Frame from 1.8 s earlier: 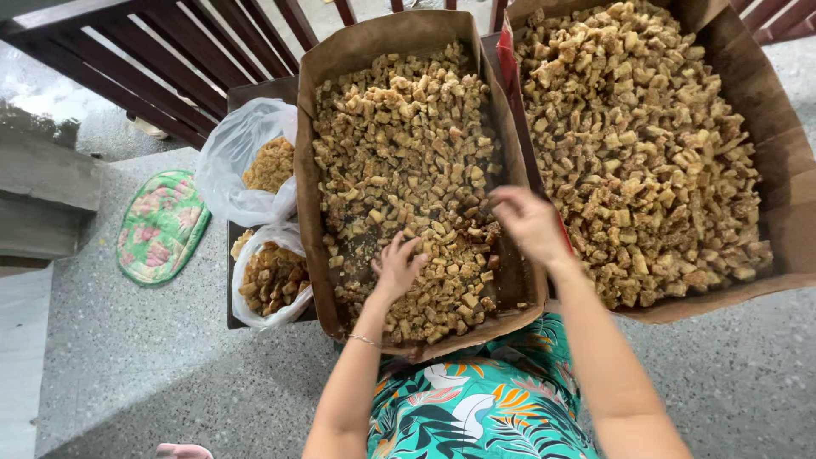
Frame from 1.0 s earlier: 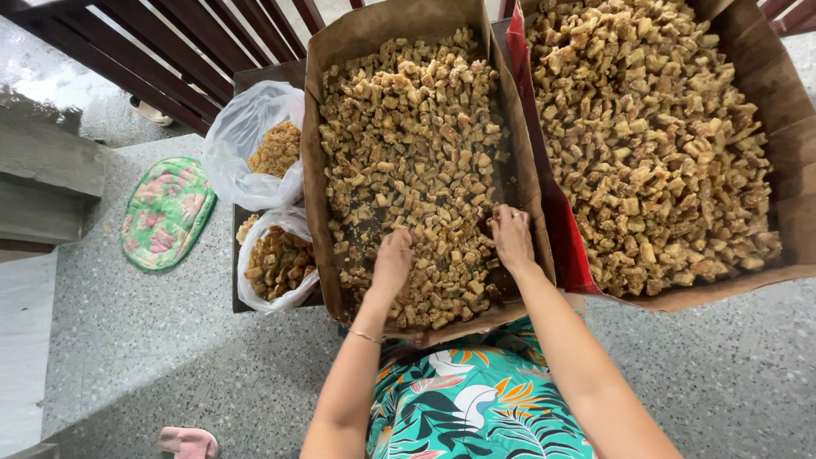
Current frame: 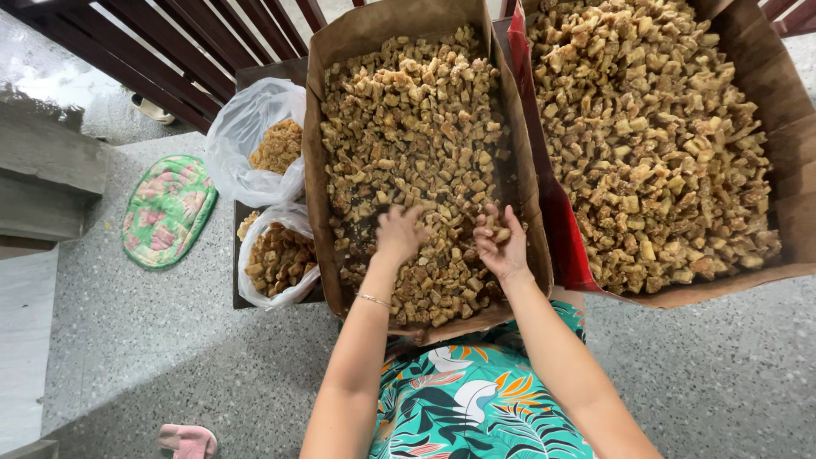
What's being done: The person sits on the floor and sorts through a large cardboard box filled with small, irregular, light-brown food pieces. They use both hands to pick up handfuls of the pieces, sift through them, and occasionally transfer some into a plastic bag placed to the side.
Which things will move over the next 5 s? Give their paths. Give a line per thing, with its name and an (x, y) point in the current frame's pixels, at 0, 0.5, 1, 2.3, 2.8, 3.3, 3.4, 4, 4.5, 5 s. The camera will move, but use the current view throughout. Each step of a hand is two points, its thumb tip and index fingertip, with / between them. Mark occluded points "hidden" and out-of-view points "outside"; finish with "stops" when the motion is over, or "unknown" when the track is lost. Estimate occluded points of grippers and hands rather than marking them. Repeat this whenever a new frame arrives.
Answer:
handful of light-brown food pieces: (492, 231) (480, 229) (475, 233) (477, 234) (487, 228) (485, 230) (484, 230) (481, 232) (489, 228) (480, 236)
left hand: (428, 231)/(421, 204) (408, 248)/(402, 235) (417, 249)/(418, 234) (446, 249)/(451, 228) (435, 275)/(439, 249) (390, 248)/(395, 236) (410, 239)/(414, 225) (383, 246)/(372, 222) (392, 251)/(389, 242) (407, 207)/(424, 211)
right hand: (509, 208)/(490, 210) (497, 213)/(481, 206) (500, 210)/(468, 207) (513, 209)/(472, 203) (522, 207)/(488, 199) (520, 208)/(485, 201) (518, 207)/(480, 202) (511, 206)/(481, 207) (515, 205)/(488, 203) (512, 207)/(474, 202)

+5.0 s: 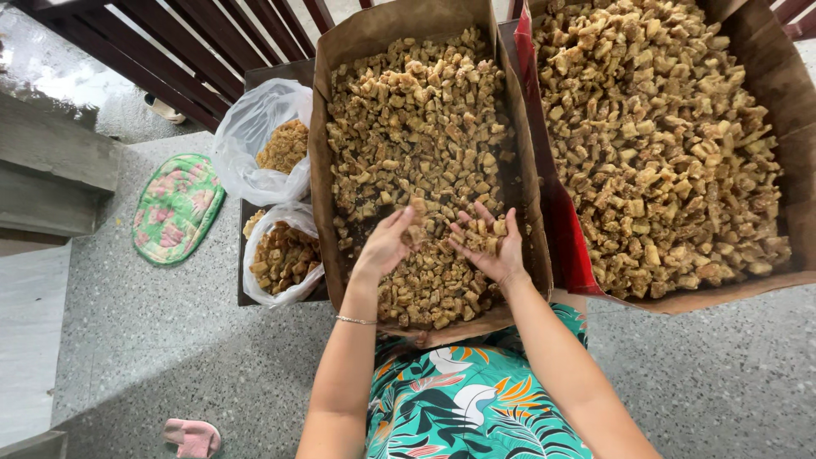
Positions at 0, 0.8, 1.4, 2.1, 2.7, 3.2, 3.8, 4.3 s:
handful of light-brown food pieces: (482, 237) (479, 232) (482, 233) (525, 214) hidden hidden hidden hidden
left hand: (409, 207)/(426, 211) (457, 215)/(465, 202) (460, 215)/(473, 201) (392, 253)/(387, 235) (410, 318)/(386, 257) (422, 247)/(402, 221) (433, 273)/(418, 264) (375, 263)/(372, 252)
right hand: (514, 209)/(476, 203) (498, 213)/(474, 205) (509, 209)/(472, 207) (544, 196)/(531, 191) (498, 273)/(511, 242) (465, 237)/(474, 233) (447, 266)/(469, 266) (504, 243)/(504, 228)

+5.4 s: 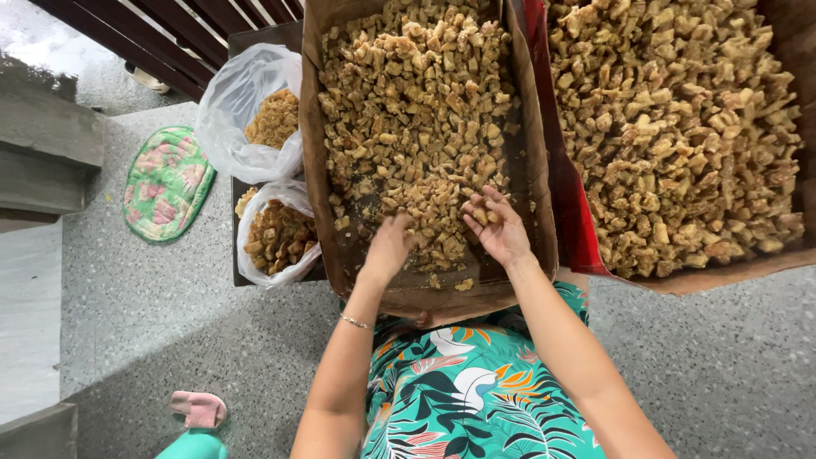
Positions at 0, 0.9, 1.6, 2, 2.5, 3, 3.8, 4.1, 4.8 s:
handful of light-brown food pieces: (488, 214) (460, 226) (471, 225) (486, 224) (495, 217) (482, 219) (482, 215) (479, 217) (509, 213)
left hand: (415, 238)/(408, 221) (435, 231)/(435, 212) (319, 218)/(315, 211) (300, 213)/(294, 214) (437, 204)/(446, 189) (458, 197)/(470, 188) (454, 195)/(465, 201) (465, 198)/(471, 203) (443, 231)/(443, 207)
right hand: (492, 204)/(487, 190) (481, 201)/(458, 203) (481, 205)/(464, 204) (495, 198)/(480, 197) (520, 191)/(503, 190) (506, 191)/(480, 193) (499, 194)/(482, 191) (495, 191)/(471, 196) (530, 190)/(513, 191)

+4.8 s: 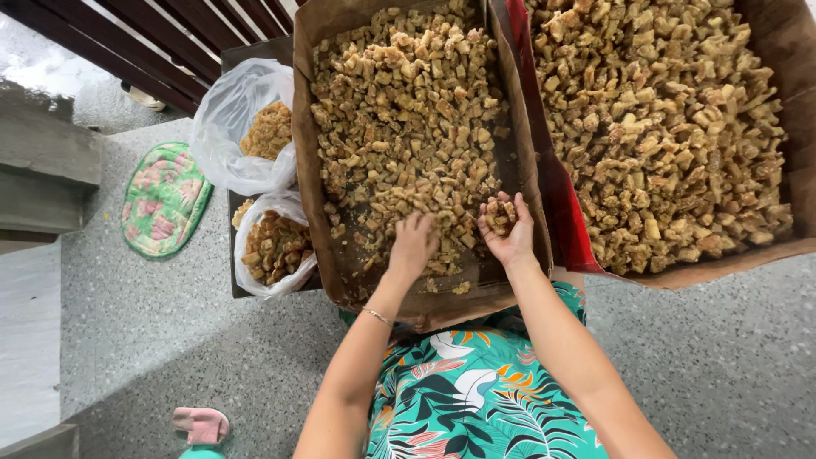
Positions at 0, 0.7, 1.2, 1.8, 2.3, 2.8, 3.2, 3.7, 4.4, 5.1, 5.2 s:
handful of light-brown food pieces: (500, 218) (494, 218) (491, 217) (489, 218) (476, 224) (463, 233) (457, 227) (472, 221) (471, 222) (474, 237) (474, 238)
left hand: (435, 238)/(434, 214) (433, 242)/(445, 226) (435, 233)/(439, 226) (435, 248)/(439, 237) (446, 245)/(446, 235) (462, 232)/(456, 217) (372, 206)/(373, 193) (419, 210)/(421, 196) (425, 211)/(424, 188) (471, 233)/(475, 216) (465, 235)/(477, 216)
right hand: (519, 194)/(503, 196) (517, 194)/(497, 196) (516, 194)/(493, 195) (513, 194)/(489, 195) (498, 200)/(470, 201) (469, 204)/(446, 210) (470, 199)/(446, 208) (493, 195)/(469, 199) (495, 199)/(469, 199) (485, 207)/(461, 210) (484, 204)/(459, 208)

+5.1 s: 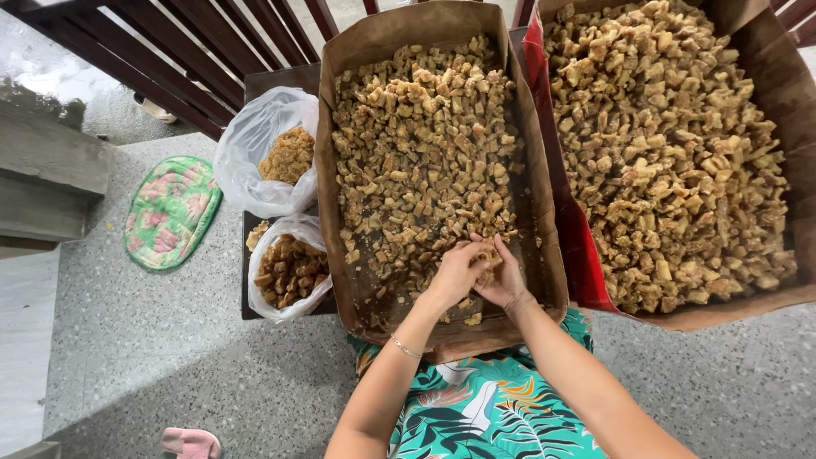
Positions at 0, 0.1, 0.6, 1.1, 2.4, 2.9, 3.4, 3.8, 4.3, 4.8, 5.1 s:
handful of light-brown food pieces: (487, 265) (488, 266) (490, 268) (500, 258) (492, 249) stops
left hand: (486, 263)/(491, 246) (481, 264)/(492, 246) (478, 263)/(493, 247) (438, 231)/(443, 218) (451, 231)/(452, 219) (478, 236)/(477, 224) (399, 222)/(402, 208) (398, 225)/(399, 221) (451, 236)/(456, 225) (436, 233)/(440, 220) (431, 237)/(433, 217)
right hand: (499, 236)/(474, 238) (498, 233)/(473, 237) (500, 235)/(474, 238) (516, 231)/(494, 232) (521, 227)/(494, 219) (518, 225)/(488, 221) (518, 226)/(489, 222) (516, 228)/(489, 224) (514, 226)/(483, 222) (518, 226)/(489, 220) (519, 226)/(490, 221)

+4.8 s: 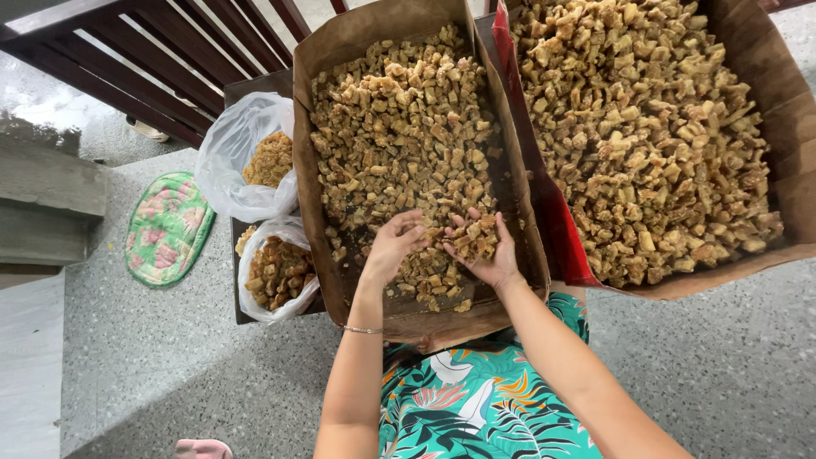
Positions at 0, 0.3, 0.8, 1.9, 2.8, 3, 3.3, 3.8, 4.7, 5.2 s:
left hand: (419, 225)/(423, 213) (414, 230)/(416, 211) (425, 230)/(426, 213) (442, 237)/(439, 214) (456, 229)/(451, 218) (469, 227)/(469, 218) (447, 225)/(449, 213) (446, 230)/(448, 221) (411, 228)/(417, 226) (400, 230)/(404, 224)
right hand: (501, 212)/(472, 209) (501, 213)/(473, 210) (500, 214)/(471, 210) (491, 214)/(462, 217) (489, 214)/(458, 219) stops

